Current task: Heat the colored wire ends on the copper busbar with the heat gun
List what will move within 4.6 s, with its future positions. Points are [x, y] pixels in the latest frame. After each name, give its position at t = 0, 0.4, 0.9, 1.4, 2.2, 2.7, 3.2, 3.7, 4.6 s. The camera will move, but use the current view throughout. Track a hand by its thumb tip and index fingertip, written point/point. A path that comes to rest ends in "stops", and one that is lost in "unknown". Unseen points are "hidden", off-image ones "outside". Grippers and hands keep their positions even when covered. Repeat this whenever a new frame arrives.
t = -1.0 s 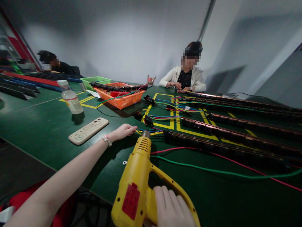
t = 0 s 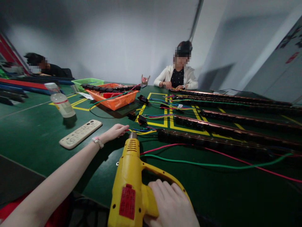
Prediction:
yellow heat gun: [129, 180] [155, 177] [143, 178] [131, 179] [115, 179] [146, 179] [141, 182] [135, 185] [118, 179]
right hand: [145, 207]/[152, 188] [179, 197]/[174, 186] unknown

